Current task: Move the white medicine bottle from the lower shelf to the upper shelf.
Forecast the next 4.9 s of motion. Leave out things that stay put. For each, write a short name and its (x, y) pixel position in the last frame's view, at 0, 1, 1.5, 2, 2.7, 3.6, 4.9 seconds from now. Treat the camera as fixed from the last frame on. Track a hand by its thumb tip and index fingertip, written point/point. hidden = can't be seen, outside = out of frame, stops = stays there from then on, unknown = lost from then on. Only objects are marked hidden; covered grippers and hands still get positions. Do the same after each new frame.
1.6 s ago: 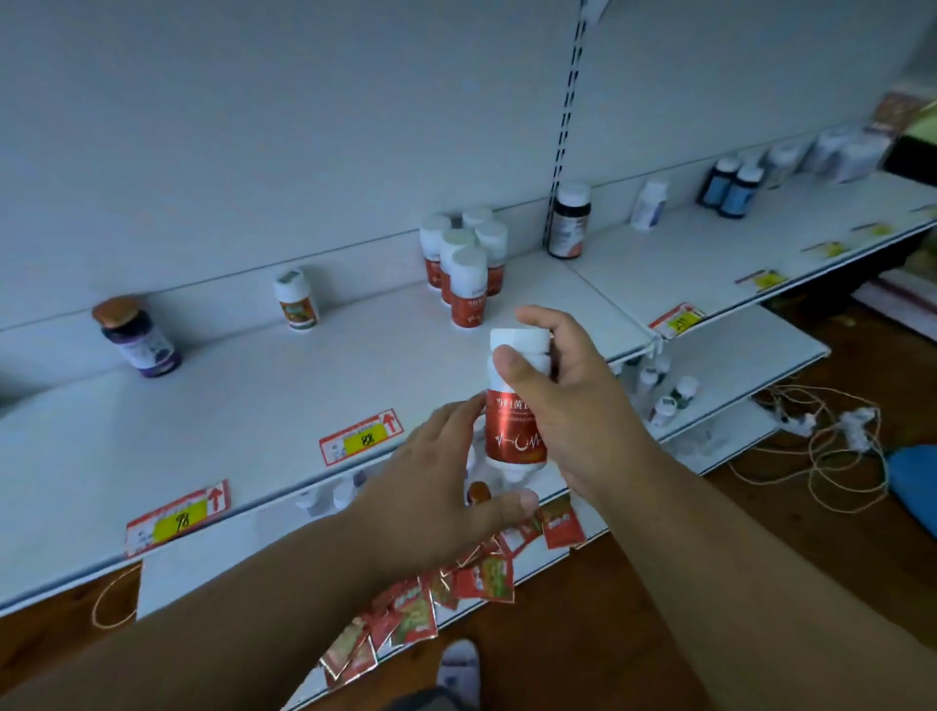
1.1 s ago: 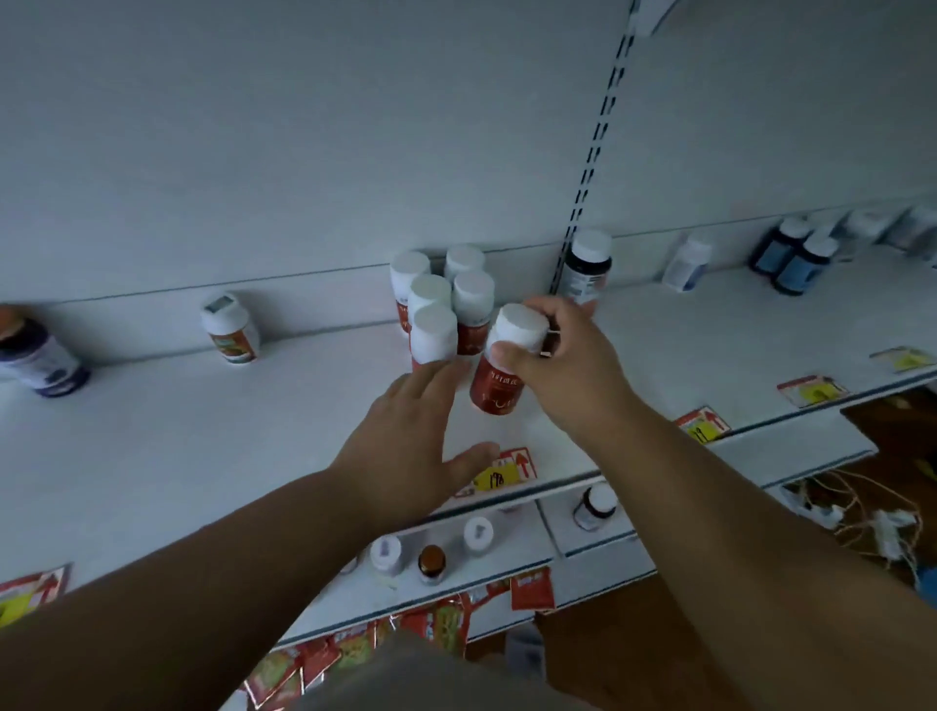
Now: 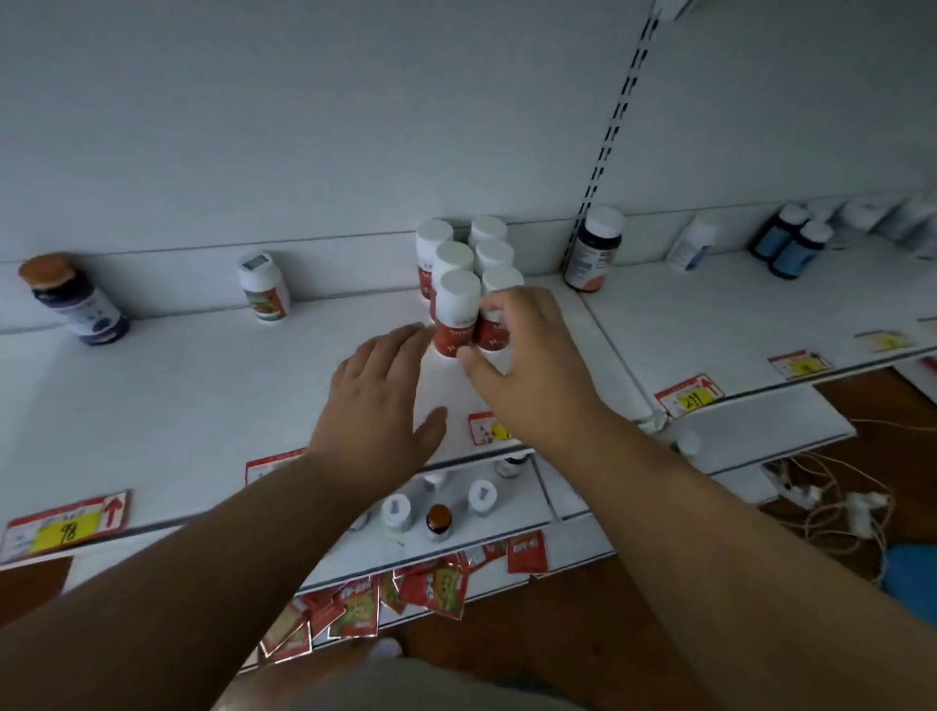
wide white medicine bottle with gray text: hidden (204, 508) (204, 508) (230, 496) (135, 686) outside outside
left hand: (445, 411)/(426, 331) outside (112, 645)/(86, 587) (171, 591)/(147, 543) outside/(110, 655) outside outside/(916, 464)
right hand: (461, 351)/(483, 301) outside (157, 589)/(192, 539) (224, 505)/(237, 473) (166, 641)/(147, 639) outside outside

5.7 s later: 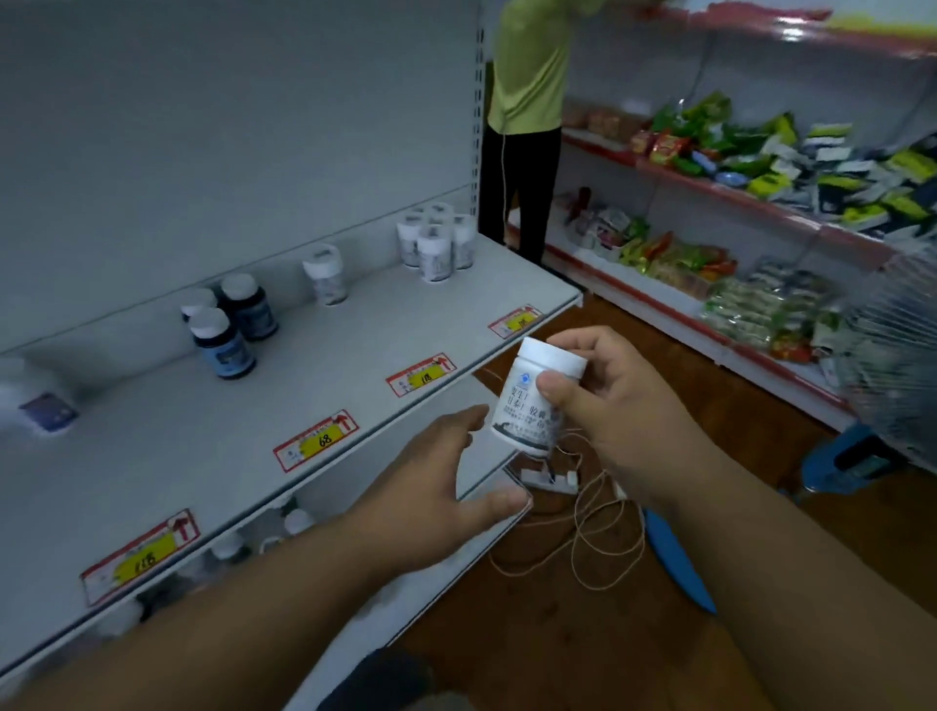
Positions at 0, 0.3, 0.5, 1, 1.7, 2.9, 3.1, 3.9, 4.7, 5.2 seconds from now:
wide white medicine bottle with gray text: (536, 396) (468, 313) (463, 266) (431, 265) (434, 252) hidden hidden hidden hidden hidden
left hand: (533, 494)/(495, 402) (480, 359)/(438, 328) (478, 318)/(431, 291) (451, 296)/(407, 277) (434, 283)/(396, 267) outside unknown
right hand: (543, 380)/(545, 351) (461, 303)/(466, 274) (462, 256)/(459, 229) (441, 267)/(436, 248) (437, 256)/(430, 226) outside unknown

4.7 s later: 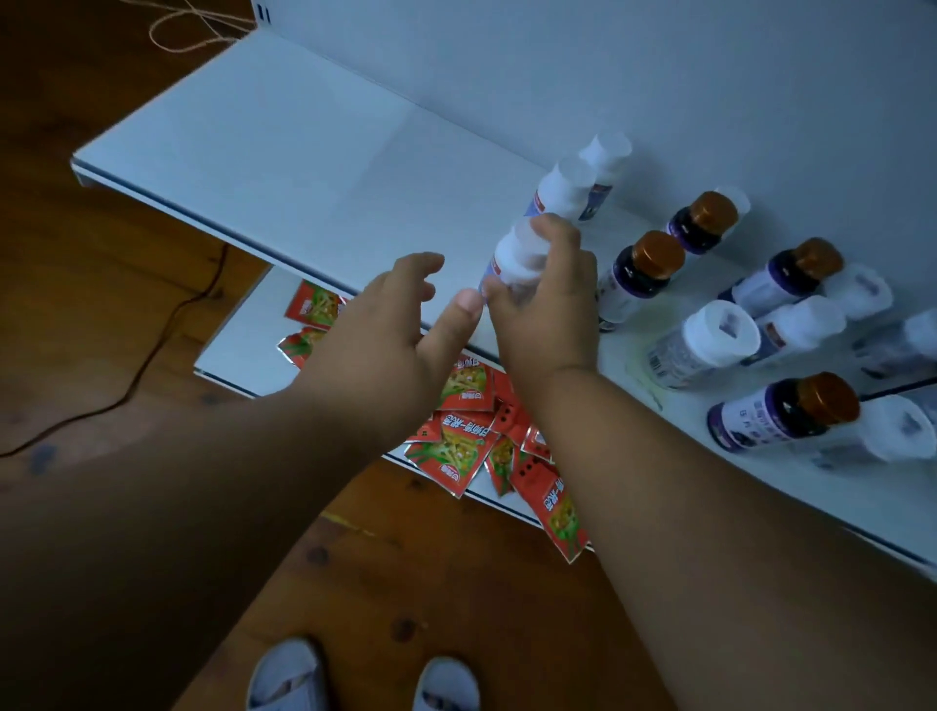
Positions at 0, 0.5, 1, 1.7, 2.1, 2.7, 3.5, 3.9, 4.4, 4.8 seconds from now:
white medicine bottle with blue label: (515, 261) (483, 359) hidden hidden hidden outside outside outside stops
left hand: (479, 289)/(450, 243) (394, 226)/(427, 222) unknown
right hand: (487, 276)/(524, 219) (584, 235)/(539, 204) unknown

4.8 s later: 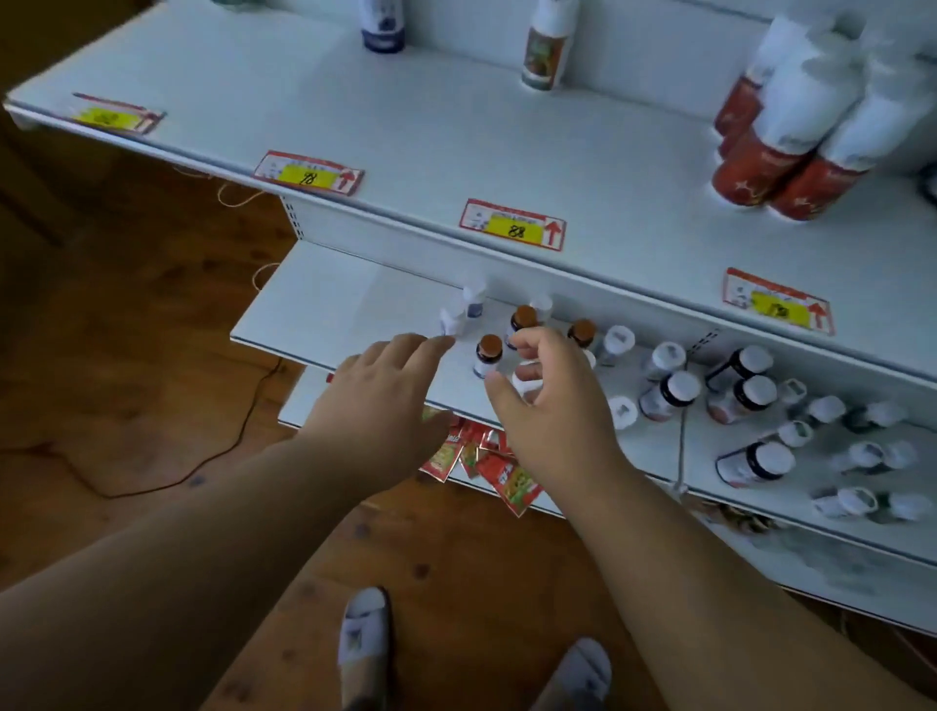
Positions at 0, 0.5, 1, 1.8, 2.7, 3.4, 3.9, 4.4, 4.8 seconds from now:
white medicine bottle with blue label: (451, 321) (451, 321) (429, 319) (391, 413) outside outside outside outside outside
left hand: (461, 399)/(454, 314) (405, 353)/(391, 310) (403, 341)/(398, 313) (349, 407)/(365, 368) outside outside outside outside outside
right hand: (486, 360)/(503, 328) (413, 343)/(433, 312) (419, 318)/(436, 297) (379, 388)/(391, 372) outside outside outside outside outside

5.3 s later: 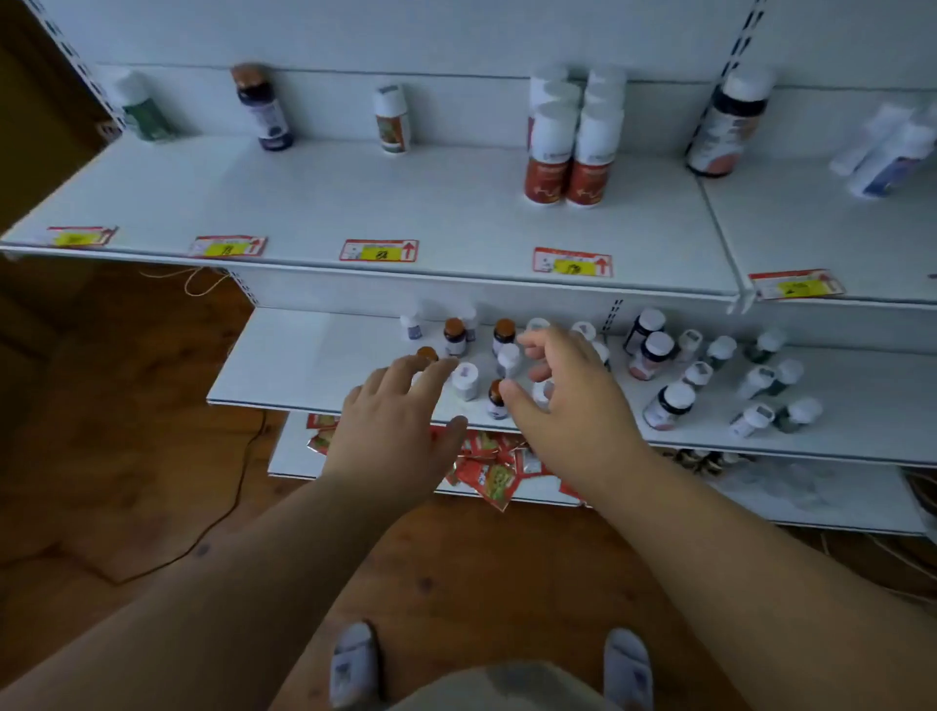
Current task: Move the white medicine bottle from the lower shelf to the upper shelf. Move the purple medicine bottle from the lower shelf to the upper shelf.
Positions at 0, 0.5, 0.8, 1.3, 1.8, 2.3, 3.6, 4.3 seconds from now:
white medicine bottle with blue label: (411, 324) (411, 324) (411, 324) (397, 316) (361, 344) (324, 496) outside (910, 165)
left hand: (464, 418)/(451, 355) (269, 395)/(262, 350) (334, 380)/(327, 350) (364, 354)/(351, 328) (341, 376)/(315, 348) (211, 508)/(241, 466) outside (910, 193)/(905, 114)
right hand: (503, 380)/(514, 340) (286, 393)/(304, 363) (341, 369)/(345, 350) (377, 334)/(368, 311) (335, 350)/(339, 329) (276, 465)/(287, 468) outside (898, 161)/(915, 135)

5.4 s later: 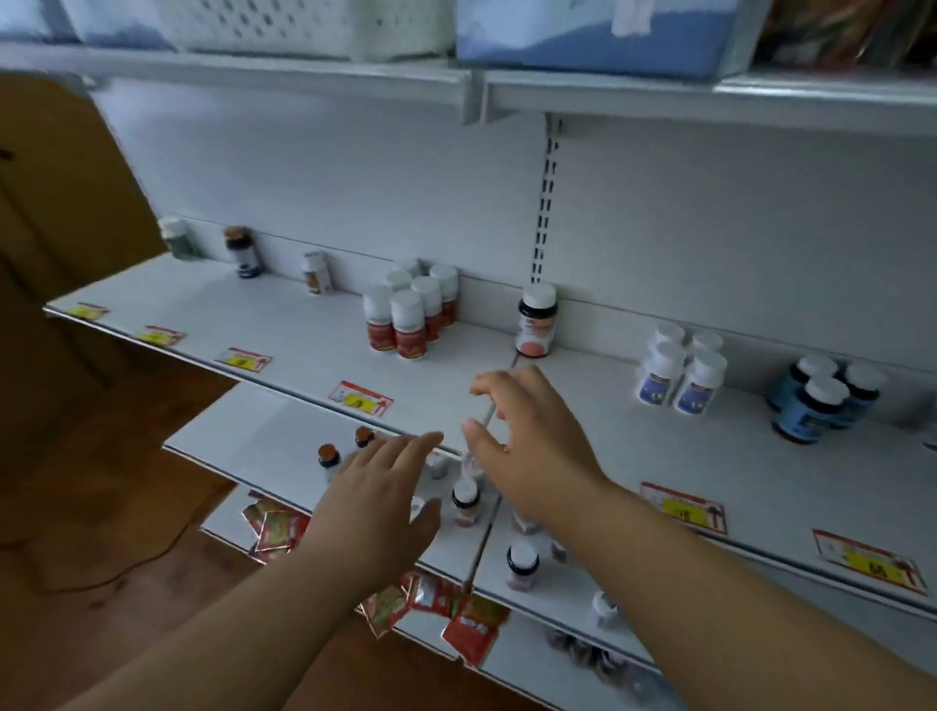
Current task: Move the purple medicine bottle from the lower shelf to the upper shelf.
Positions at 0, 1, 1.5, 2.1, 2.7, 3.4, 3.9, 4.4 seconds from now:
purple medicine bottle with orange cap: (329, 460) (329, 460) (329, 460) (329, 460) (287, 473) (89, 393) (150, 282) (250, 237)
left hand: (445, 496)/(443, 427) (103, 444)/(118, 392) (134, 435)/(159, 392) (261, 433)/(283, 408) (205, 448)/(236, 433) outside outside/(59, 250) (163, 245)/(156, 184)
right hand: (465, 419)/(467, 386) (149, 424)/(176, 397) (181, 425)/(224, 402) (297, 434)/(320, 419) (249, 456)/(255, 444) outside (35, 227)/(55, 232) (178, 215)/(197, 204)

